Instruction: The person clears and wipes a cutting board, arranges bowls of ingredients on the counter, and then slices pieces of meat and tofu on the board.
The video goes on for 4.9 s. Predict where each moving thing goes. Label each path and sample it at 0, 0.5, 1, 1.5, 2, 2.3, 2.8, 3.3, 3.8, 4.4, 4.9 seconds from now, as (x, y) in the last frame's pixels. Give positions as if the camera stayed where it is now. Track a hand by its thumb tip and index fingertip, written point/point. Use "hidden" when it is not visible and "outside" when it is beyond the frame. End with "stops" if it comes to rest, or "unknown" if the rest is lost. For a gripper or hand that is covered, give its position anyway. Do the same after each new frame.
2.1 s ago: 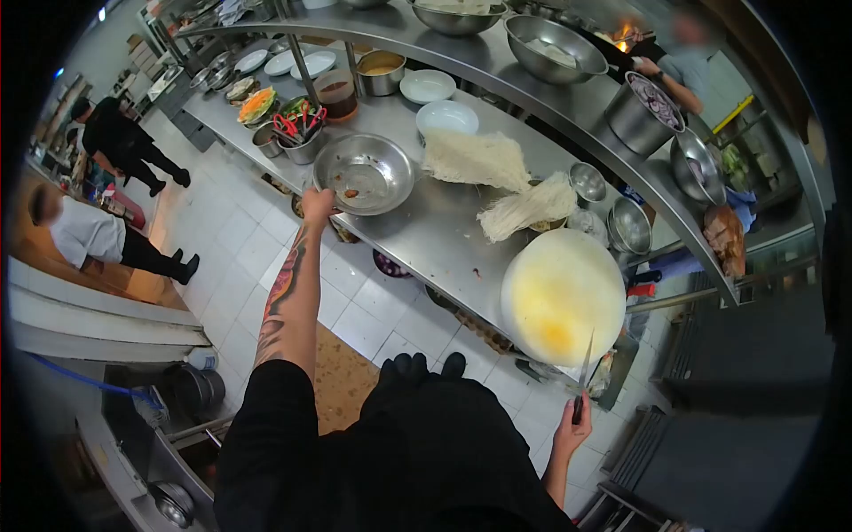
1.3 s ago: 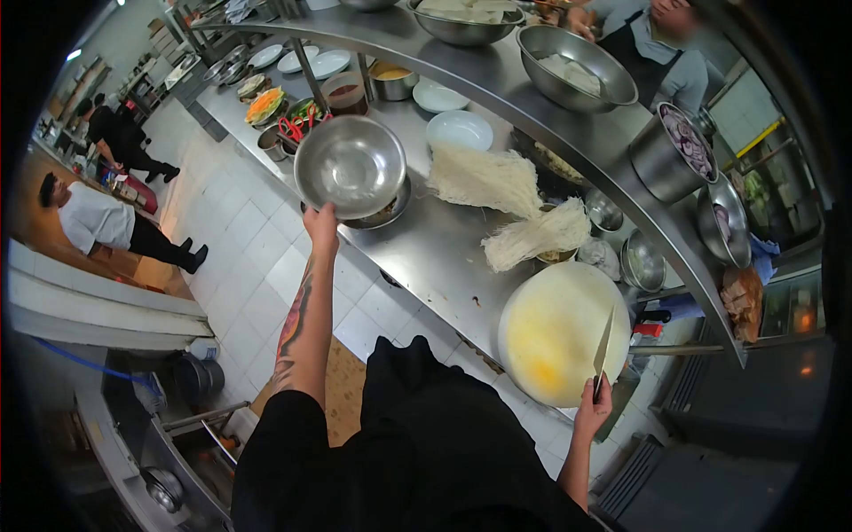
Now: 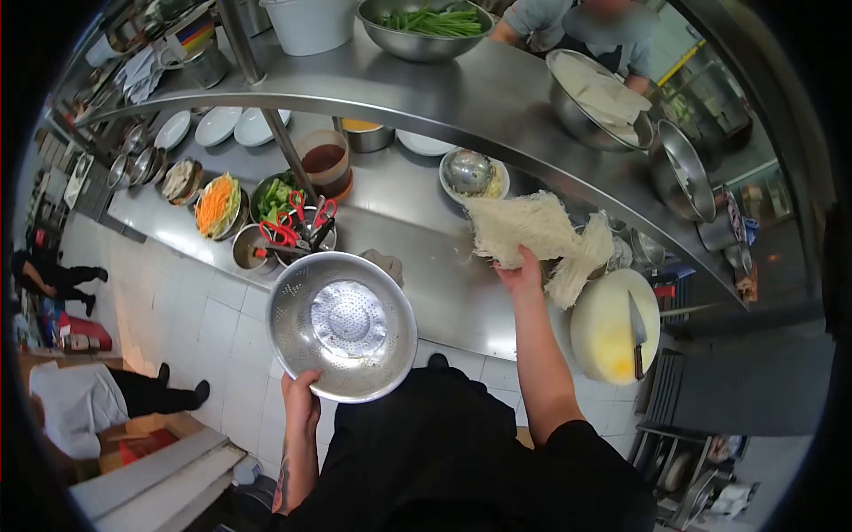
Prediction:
steel colander bowl: (342, 326) (254, 284) (213, 247) (223, 145) (281, 140) (289, 141) (281, 149) (273, 134) stops
wide sheet of dried noodles: (522, 229) (522, 232) (516, 252) stops
gray wiping cloth: (383, 265) (383, 265) (383, 265) (383, 265) (383, 265) (383, 265) (383, 265) (383, 265) (379, 265) (385, 264) (405, 233)
left hand: (315, 369)/(310, 350) (219, 320)/(218, 303) (193, 289)/(198, 278) (185, 169)/(191, 171) (247, 144)/(248, 147) (255, 145)/(256, 144) (248, 160)/(245, 164) (271, 216)/(282, 208) (383, 287)/(382, 266) (393, 268)/(396, 241) (409, 235)/(410, 220)
right hand: (521, 241)/(515, 241) (531, 251)/(525, 246) (534, 272)/(529, 268) (544, 328)/(540, 326) (507, 403)/(509, 403) (506, 425)/(507, 426) (500, 422)/(504, 423) (486, 422)/(488, 422) (530, 411)/(527, 411) (509, 459)/(505, 460) (531, 474)/(529, 475)

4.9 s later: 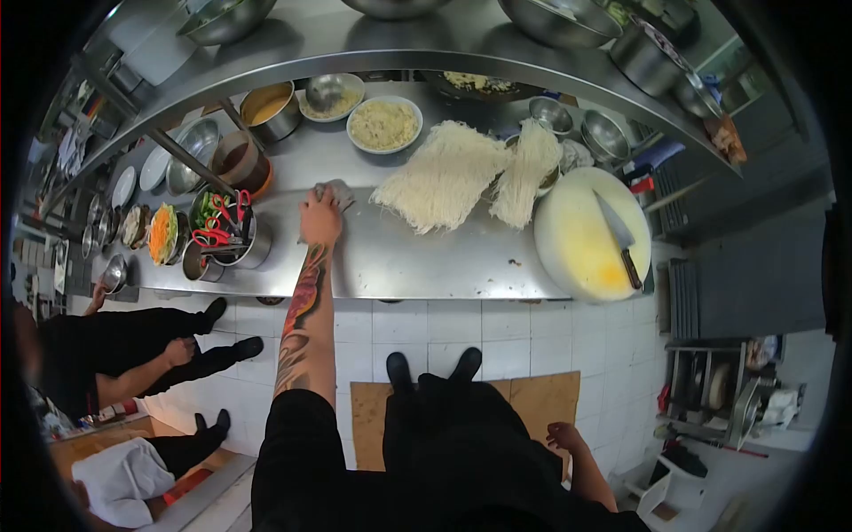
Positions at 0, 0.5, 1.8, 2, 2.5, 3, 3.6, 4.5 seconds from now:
kitchen knife: (619, 237) (619, 237) (619, 237) (619, 237) (644, 249) (687, 274) (712, 291) (693, 300)
gray wiping cloth: (332, 199) (443, 270) (567, 348) (554, 324) (500, 281) (578, 244) (579, 224) (678, 250)
left hand: (330, 199)/(328, 184) (457, 270)/(465, 254) (577, 334)/(572, 326) (562, 320)/(561, 301) (507, 271)/(509, 254) (589, 250)/(587, 234) (589, 221)/(583, 211) (679, 245)/(675, 234)
right hand: (548, 423)/(547, 425) (593, 397)/(589, 398) (622, 401)/(623, 397) (643, 334)/(643, 325) (656, 271)/(656, 254) (700, 290)/(695, 281) (718, 303)/(715, 296) (704, 310)/(699, 305)

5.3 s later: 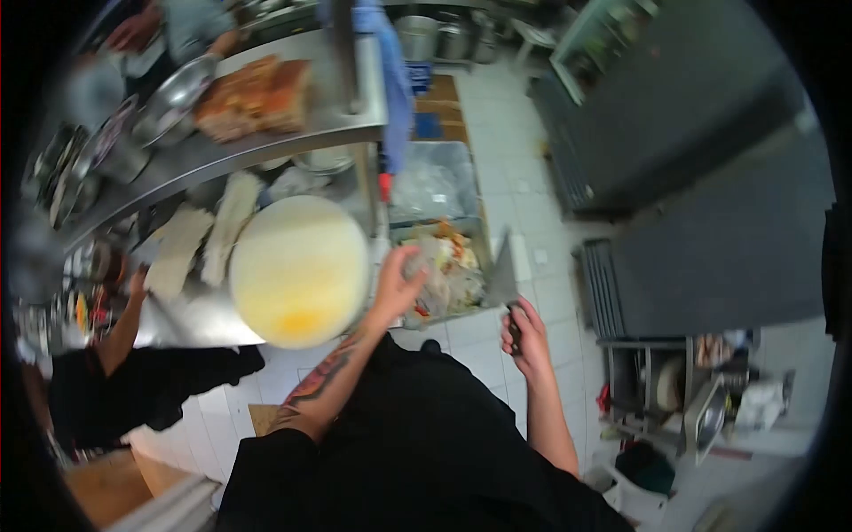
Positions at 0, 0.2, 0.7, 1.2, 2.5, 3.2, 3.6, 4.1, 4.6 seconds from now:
kitchen knife: (506, 286) (497, 268) (522, 315) (541, 324) (319, 261) (325, 265) stops
gray wiping cloth: (423, 266) (501, 279) (505, 254) (530, 307) (225, 315) stops
small empty steel bowl: (270, 154) (270, 154) (270, 154) (270, 154) (270, 154) (265, 149) (227, 136) (177, 404) (214, 379)
left hand: (425, 267)/(419, 251) (485, 279)/(487, 265) (514, 242)/(516, 231) (523, 298)/(539, 295) (279, 422)/(261, 409) (297, 490)/(299, 488) (299, 500)/(303, 498) (243, 475)/(246, 472) (295, 509)/(302, 512)
right hand: (516, 308)/(515, 293) (508, 292)/(500, 286) (545, 331)/(533, 322) (552, 348)/(558, 350) (319, 304)/(318, 282) (278, 155)/(277, 151) (239, 143)/(242, 137) (194, 407)/(189, 404) (223, 379)/(222, 374)

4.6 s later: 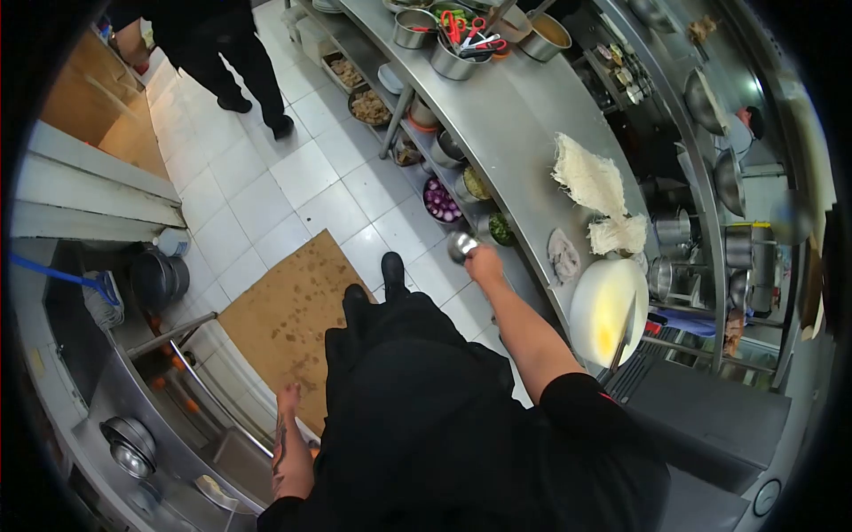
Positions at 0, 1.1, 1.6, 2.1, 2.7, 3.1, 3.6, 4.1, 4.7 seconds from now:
wide sheet of dried noodles: (588, 176) (588, 176) (599, 168) (612, 159) stops
left hand: (295, 379)/(296, 387) (310, 280)/(307, 282) (305, 252)/(305, 254) (270, 241)/(271, 245) (248, 158)/(245, 166) (293, 41)/(294, 47) outside outside outside
right hand: (468, 258)/(469, 252) (573, 197)/(562, 196) (594, 168)/(590, 171) (614, 167)/(598, 164) (448, 67)/(449, 60) outside outside outside outside

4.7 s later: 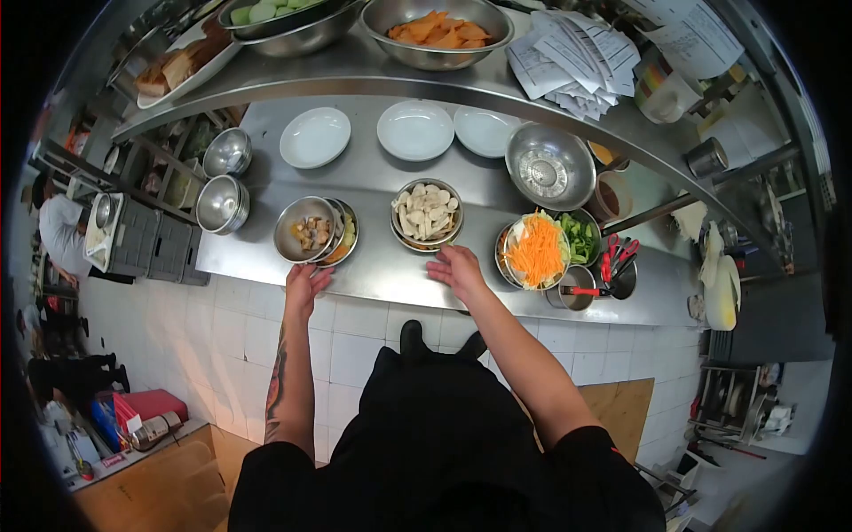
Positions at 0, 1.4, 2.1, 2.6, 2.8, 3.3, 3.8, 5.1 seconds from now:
steel bowl of browned meat pieces: (306, 230) (626, 320) (651, 231) (647, 226) (647, 226) (647, 226) (638, 227) (661, 229)
stacked bowls of pale meat and vegetables: (337, 238) (650, 344) (672, 252) stops
stacked bowls of sliced mushrooms: (426, 214) (679, 330) (680, 298) (677, 292) stops
left hand: (314, 260)/(313, 257) (605, 338)/(602, 328) (642, 249)/(637, 250) (643, 264)/(635, 261) (640, 291)/(636, 284) (643, 268)/(636, 263) (636, 247)/(630, 245) (658, 247)/(655, 248)
right hand: (440, 242)/(442, 243) (678, 338)/(679, 341) (681, 308)/(680, 305) (682, 301)/(679, 300) (681, 311)/(680, 310) (673, 329)/(676, 322) (671, 330)/(673, 323) unknown

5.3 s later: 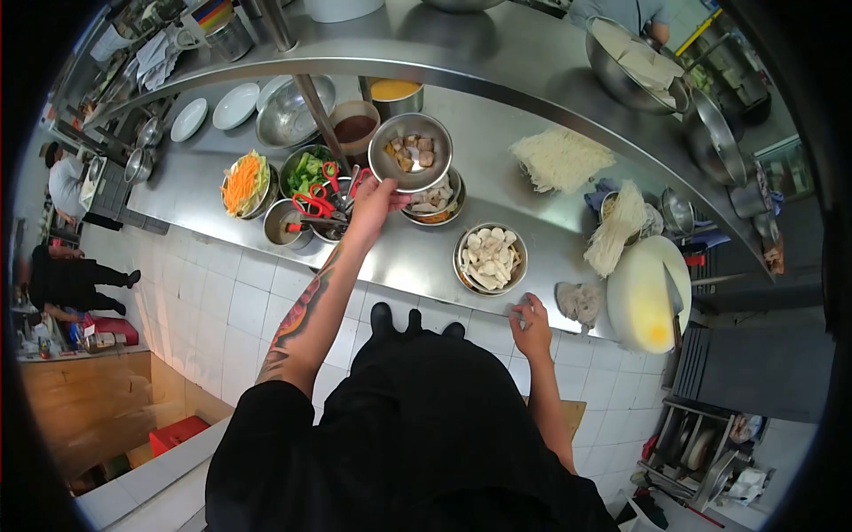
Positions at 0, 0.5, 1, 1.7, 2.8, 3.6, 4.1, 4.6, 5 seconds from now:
steel bowl of browned meat pieces: (410, 152) (403, 256) stops
stacked bowls of pale meat and vegetables: (434, 197) (434, 197) (434, 197) (430, 186) (443, 129) stops
bowl of shredded carrot and green cabbage: (245, 184) (245, 184) (245, 184) (245, 184) (245, 184) (203, 201) (210, 299) (252, 299) (306, 286)
bowl of shredded carrot and pale cabbage: hidden hidden hidden hidden hidden (251, 189) (252, 198) (302, 205) (423, 183)
left hand: (392, 176)/(400, 177) (376, 270)/(383, 269) (369, 271)/(364, 280) (435, 220)/(451, 183) (246, 230)/(236, 225) (195, 226)/(200, 231) (209, 329)/(215, 326) (236, 325)/(241, 320) (280, 311)/(287, 305)
right hand: (512, 315)/(516, 307) (535, 298)/(528, 297) (529, 280)/(515, 281) (514, 313)/(509, 313) (478, 296)/(473, 285) (268, 172)/(267, 164) (262, 168)/(263, 165) (328, 171)/(327, 163) (452, 165)/(449, 153)

